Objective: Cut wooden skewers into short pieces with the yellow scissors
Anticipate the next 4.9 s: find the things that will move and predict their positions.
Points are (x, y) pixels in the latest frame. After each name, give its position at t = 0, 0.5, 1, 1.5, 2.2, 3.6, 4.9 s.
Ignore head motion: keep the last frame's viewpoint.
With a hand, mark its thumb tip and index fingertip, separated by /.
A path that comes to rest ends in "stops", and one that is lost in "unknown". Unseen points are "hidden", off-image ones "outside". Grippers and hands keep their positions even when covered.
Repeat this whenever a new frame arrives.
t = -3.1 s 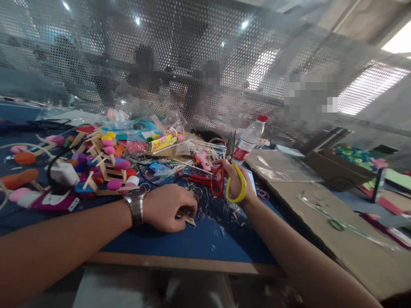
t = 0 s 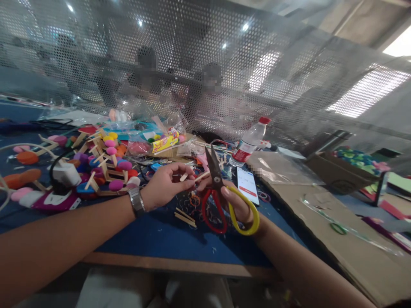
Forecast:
yellow and red handled scissors: (221, 192) (231, 181) (234, 179) (224, 187) (222, 191) (227, 186) (223, 189)
long wooden skewer: (198, 178) (198, 181) (210, 180) (206, 183) (203, 190) (206, 162) (221, 176)
left hand: (196, 182)/(192, 175) (199, 181)/(195, 180) (205, 194)/(200, 192) (207, 200)/(198, 199) (209, 205)/(198, 201) (201, 198)/(192, 191) (198, 205)/(196, 201)
right hand: (223, 186)/(201, 190) (229, 173)/(213, 176) (231, 172)/(217, 175) (221, 183)/(206, 183) (216, 190)/(200, 187) (211, 184)/(217, 189) (203, 189)/(206, 188)

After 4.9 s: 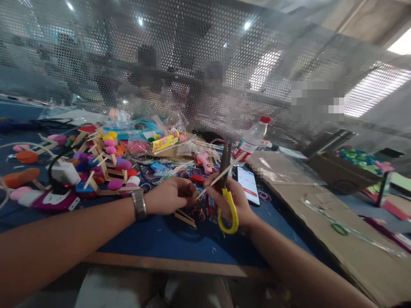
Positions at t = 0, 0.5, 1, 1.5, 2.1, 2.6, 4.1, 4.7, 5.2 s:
long wooden skewer: (221, 175) (215, 177) stops
left hand: (198, 205)/(196, 201) (196, 200)/(196, 206) (193, 202)/(200, 204) (195, 200)/(198, 203) (191, 199)/(199, 202) (190, 200)/(196, 206) (194, 202)/(194, 205) stops

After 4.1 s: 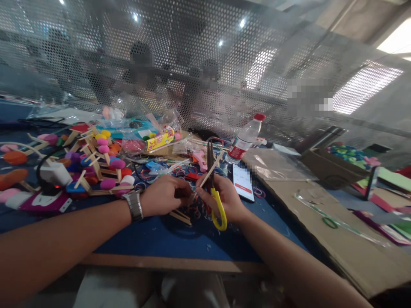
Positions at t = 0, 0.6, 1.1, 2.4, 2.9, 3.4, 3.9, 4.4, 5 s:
right hand: (192, 192)/(197, 191) (193, 192)/(197, 191) (193, 192)/(197, 191) (191, 194)/(197, 191) (190, 197)/(196, 192) (190, 200)/(194, 197) stops

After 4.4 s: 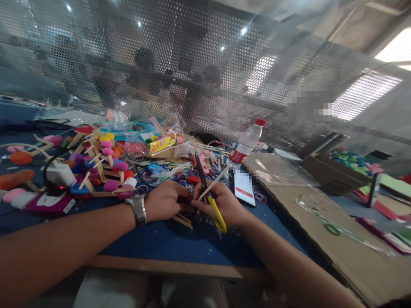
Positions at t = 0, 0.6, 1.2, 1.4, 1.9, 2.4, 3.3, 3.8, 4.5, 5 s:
yellow and red handled scissors: (209, 193) (209, 194) (208, 192) (208, 192) (208, 192) (208, 192) (208, 192) (211, 192) (220, 185) (223, 182)
long wooden skewer: (213, 183) (213, 183) (213, 183) (212, 182) (211, 182) (212, 182) (211, 182) (216, 181) (219, 177) (217, 181)
left hand: (193, 208)/(189, 211) (193, 210)/(188, 212) (193, 211)/(187, 210) (192, 210)/(187, 209) (192, 209)/(187, 209) (194, 209)/(189, 209) (193, 208)/(191, 208) (194, 206)/(192, 207) (199, 202)/(193, 206) (198, 198)/(194, 203)
right hand: (191, 203)/(196, 202) (191, 204)/(196, 202) (190, 204)/(195, 200) (190, 204)/(196, 200) (191, 204)/(196, 200) (190, 204)/(195, 200) (191, 203)/(195, 199) (193, 201)/(197, 197) (198, 192)/(205, 188) (202, 185)/(208, 183)

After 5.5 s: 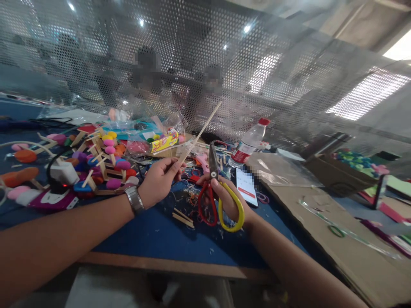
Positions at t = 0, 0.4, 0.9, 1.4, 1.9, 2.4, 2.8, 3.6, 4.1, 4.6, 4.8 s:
yellow and red handled scissors: (216, 187) (215, 183) (212, 186) (210, 187) (197, 191) (204, 185) (205, 186) (220, 178) (220, 179) (217, 179) (213, 181)
long wooden skewer: (200, 134) (199, 139) (200, 133) (206, 149) (195, 130) (215, 149) (221, 155) (242, 151) (238, 152) (230, 152) (214, 157)
short wooden stick piece: hidden hidden (168, 139) (172, 145) (179, 156) (180, 158) (183, 159) hidden hidden hidden hidden
left hand: (184, 160)/(185, 168) (178, 156)/(178, 164) (171, 148)/(170, 154) (176, 151)/(173, 156) (185, 160)/(181, 164) (183, 162)/(184, 170) (184, 163)/(183, 172) (186, 184)/(184, 187) (182, 188)/(185, 189) (180, 191)/(183, 191) (184, 185)/(188, 182)
right hand: (210, 178)/(198, 184) (209, 179)/(202, 179) (205, 199)/(195, 182) (200, 199)/(192, 182) (198, 204)/(192, 180) (206, 191)/(192, 180) (202, 190)/(197, 189) (220, 178)/(211, 176) (221, 177)/(208, 177) (217, 178)/(206, 178) (212, 182)/(203, 182)

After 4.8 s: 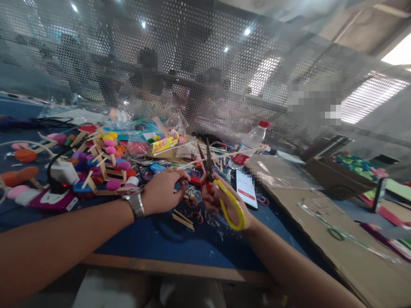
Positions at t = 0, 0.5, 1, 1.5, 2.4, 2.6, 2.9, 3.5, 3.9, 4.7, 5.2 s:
yellow and red handled scissors: (214, 183) (208, 188) (209, 186) (214, 185) (205, 187) (205, 186) (203, 189) (210, 187) (230, 182) (224, 187) (226, 186)
long wooden skewer: (215, 159) (218, 159) (216, 160) (209, 160) (226, 154) (219, 148) (207, 144) (198, 145) (224, 177) (209, 186) (211, 184)
left hand: (185, 186)/(189, 183) (189, 171)/(186, 183) (185, 172)/(189, 180) (181, 195)/(182, 197) (185, 167)/(184, 166) (189, 171)/(186, 171) (191, 178)/(186, 175) (192, 179)/(187, 181) (195, 202)/(194, 204) (191, 194)/(192, 196) (188, 203)/(191, 205)
right hand: (213, 184)/(204, 183) (206, 191)/(201, 191) (206, 191)/(203, 189) (210, 187)/(205, 183) (199, 194)/(196, 184) (199, 195)/(196, 185) (197, 197)/(196, 189) (195, 199)/(205, 183) (203, 190)/(219, 185) (201, 195)/(215, 189) (201, 193)/(217, 186)

